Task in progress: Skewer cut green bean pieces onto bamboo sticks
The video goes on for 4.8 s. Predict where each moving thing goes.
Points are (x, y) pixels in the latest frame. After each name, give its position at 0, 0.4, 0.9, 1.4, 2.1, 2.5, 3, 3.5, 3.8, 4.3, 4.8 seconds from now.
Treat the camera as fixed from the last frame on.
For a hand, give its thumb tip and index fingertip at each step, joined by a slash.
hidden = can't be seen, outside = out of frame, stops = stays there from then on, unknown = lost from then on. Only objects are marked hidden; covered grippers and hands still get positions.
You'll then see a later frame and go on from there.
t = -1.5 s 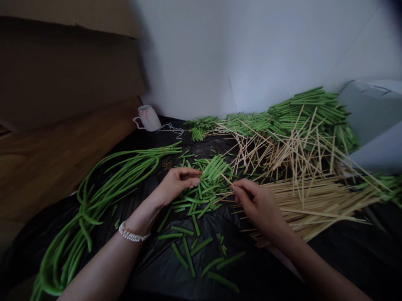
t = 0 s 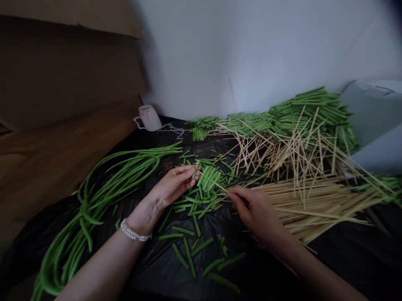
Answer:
bamboo skewer with green bean pieces: (216, 184) (216, 184) (216, 183) (217, 184) (214, 181) (215, 178) (202, 161) (269, 136) (269, 136) hidden hidden
left hand: (197, 171)/(200, 169) (198, 172)/(201, 170) (200, 172)/(201, 170) (202, 174)/(202, 176) (200, 171)/(199, 172) (200, 171)/(199, 173) (173, 153)/(171, 154) (177, 155)/(187, 157) (181, 157)/(189, 159) (193, 164)/(197, 166) (201, 172)/(201, 171)
right hand: (231, 195)/(226, 201) (231, 195)/(226, 201) (232, 196)/(227, 203) (232, 196)/(229, 205) (231, 194)/(227, 195) (235, 191)/(231, 190) (259, 178)/(251, 171) (272, 160)/(274, 155) (273, 159)/(270, 152) (246, 185)/(246, 189) (247, 189)/(242, 195)

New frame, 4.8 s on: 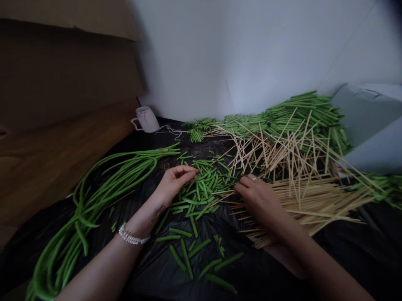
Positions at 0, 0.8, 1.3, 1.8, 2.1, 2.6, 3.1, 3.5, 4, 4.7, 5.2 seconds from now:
bamboo skewer: hidden (219, 179) (217, 181) (217, 184) (217, 185) (217, 187) (218, 187) (218, 189) (218, 192) (215, 194) (216, 191)
cut green bean piece: hidden hidden (197, 171) (200, 174) (200, 175) (201, 177) (201, 176) (203, 178) (204, 179) (213, 192) (215, 191)
left hand: (198, 173)/(199, 172) (203, 181)/(203, 179) (198, 175)/(201, 172) (201, 178)/(202, 175) (200, 179)/(201, 175) (202, 180)/(201, 178) (202, 180)/(200, 177) (203, 182)/(201, 180) (206, 184)/(203, 182) (214, 195)/(212, 193) (213, 191)/(212, 189)
right hand: (244, 190)/(239, 196) (242, 192)/(229, 183) (238, 195)/(225, 184) (237, 196)/(224, 186) (237, 197)/(224, 187) (237, 199)/(223, 188) (234, 198)/(226, 196) (234, 200)/(226, 205) (230, 203)/(225, 209) (225, 203)/(220, 210) (228, 199)/(222, 203)

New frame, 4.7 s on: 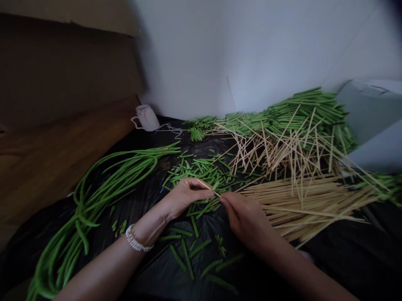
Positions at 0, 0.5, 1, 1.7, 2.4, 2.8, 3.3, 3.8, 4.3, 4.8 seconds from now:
bamboo skewer: (216, 193) (217, 190) (223, 181) (220, 183) (219, 184) (219, 186) (219, 187) (219, 190) stops
cut green bean piece: (214, 191) (216, 191) (224, 184) (222, 187) (222, 187) (221, 188) (222, 189) (221, 193) stops
cut green bean piece: hidden hidden hidden (198, 175) (198, 172) (200, 173) (201, 174) (204, 178) (213, 186) (215, 191)
left hand: (215, 194)/(213, 192) (213, 190)/(213, 188) (209, 187)/(208, 186) (200, 175)/(201, 174) (200, 173)/(203, 171) (201, 175)/(203, 174) (202, 176)/(201, 175) (205, 179)/(204, 178) (213, 188)/(213, 190) (215, 191)/(215, 192)
right hand: (226, 202)/(221, 209) (229, 198)/(223, 202) (232, 191)/(227, 193) (232, 193)/(225, 195) (232, 195)/(223, 193) (231, 197)/(223, 195) (233, 197)/(223, 193) (229, 197)/(224, 204) (225, 198)/(223, 208) (227, 200)/(221, 204)

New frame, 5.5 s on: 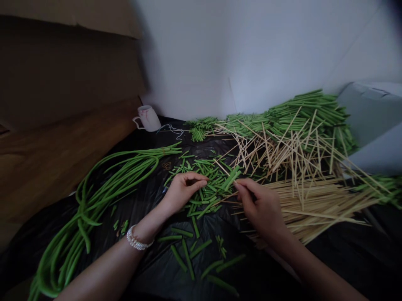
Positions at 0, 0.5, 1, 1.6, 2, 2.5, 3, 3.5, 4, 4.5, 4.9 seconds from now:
bamboo skewer: (229, 176) (226, 180) (220, 186) (220, 186) (220, 186) (219, 188) (220, 190) (219, 191) (218, 191) (222, 182) (225, 180)
cut green bean piece: (232, 179) (229, 183) (224, 188) (223, 189) (223, 189) hidden hidden hidden hidden hidden hidden
cut green bean piece: (230, 176) (227, 181) (221, 186) (221, 187) (221, 187) hidden hidden hidden hidden hidden hidden
cut green bean piece: hidden hidden (199, 170) (201, 172) (201, 172) (203, 175) (205, 177) (209, 181) (213, 186) (221, 181) (223, 179)
left hand: (209, 183)/(210, 182) (207, 184)/(209, 183) (200, 173)/(203, 169) (202, 175)/(205, 174) (202, 175)/(205, 174) (205, 177)/(206, 176) (205, 179)/(205, 178) (210, 184)/(210, 185) (214, 188)/(214, 190) (210, 182)/(211, 182) (199, 183)/(209, 178)
right hand: (238, 187)/(232, 188) (236, 188)/(229, 190) (232, 196)/(223, 192) (233, 196)/(222, 192) (233, 196)/(223, 194) (232, 199)/(223, 197) (232, 199)/(224, 201) (229, 199)/(224, 206) (230, 201)/(221, 199) (234, 192)/(226, 192) (236, 189)/(227, 189)

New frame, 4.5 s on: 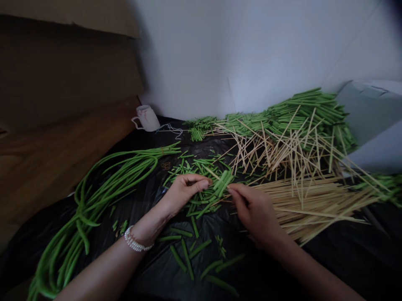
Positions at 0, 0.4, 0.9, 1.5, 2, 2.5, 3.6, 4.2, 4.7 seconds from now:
bamboo skewer: (221, 181) (224, 180) (222, 181) (219, 185) (219, 186) (219, 187) stops
cut green bean piece: hidden hidden (197, 168) (201, 173) (201, 173) (201, 175) (204, 178) (212, 186) (213, 187)
left hand: (209, 182)/(211, 182) (198, 183)/(209, 178) (198, 173)/(198, 169) (201, 175)/(202, 171) (200, 173)/(202, 170) (202, 176)/(202, 173) (205, 179)/(203, 178) (212, 188)/(212, 189) (211, 185)/(211, 185)
right hand: (233, 192)/(225, 191) (235, 188)/(227, 189) (233, 191)/(225, 191) (231, 195)/(223, 194) (231, 196)/(222, 195) (231, 197)/(224, 199) (231, 199)/(224, 200) (227, 200)/(222, 206) (227, 196)/(222, 202)

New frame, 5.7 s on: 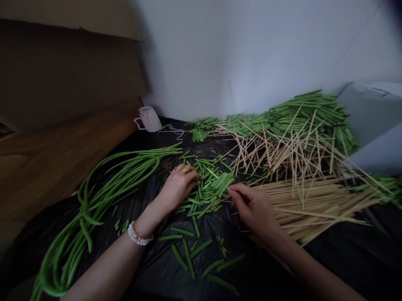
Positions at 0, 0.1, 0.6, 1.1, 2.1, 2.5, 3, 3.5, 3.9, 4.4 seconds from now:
bamboo skewer: (221, 182) (221, 181) (218, 186) (218, 187) (217, 191) (217, 192) (217, 192) (215, 192) (216, 190) (221, 182)
cut green bean piece: hidden (197, 176) (199, 174) (200, 177) (203, 178) (205, 179) (207, 181) (210, 184) (211, 185) hidden
left hand: (197, 182)/(200, 182) (199, 178)/(199, 176) (200, 175)/(203, 170) (202, 177)/(204, 173) (205, 179)/(205, 180) (205, 181)/(206, 183) (207, 183)/(208, 185) (211, 188)/(209, 187) (211, 187)/(210, 187) (199, 189)/(204, 189)
right hand: (231, 191)/(226, 195) (232, 191)/(226, 195) (229, 196)/(223, 199) (229, 197)/(224, 203) (228, 199)/(224, 206) (227, 199)/(225, 210) (227, 199)/(225, 209) (224, 199)/(224, 212) (228, 198)/(223, 206) (230, 192)/(227, 199)

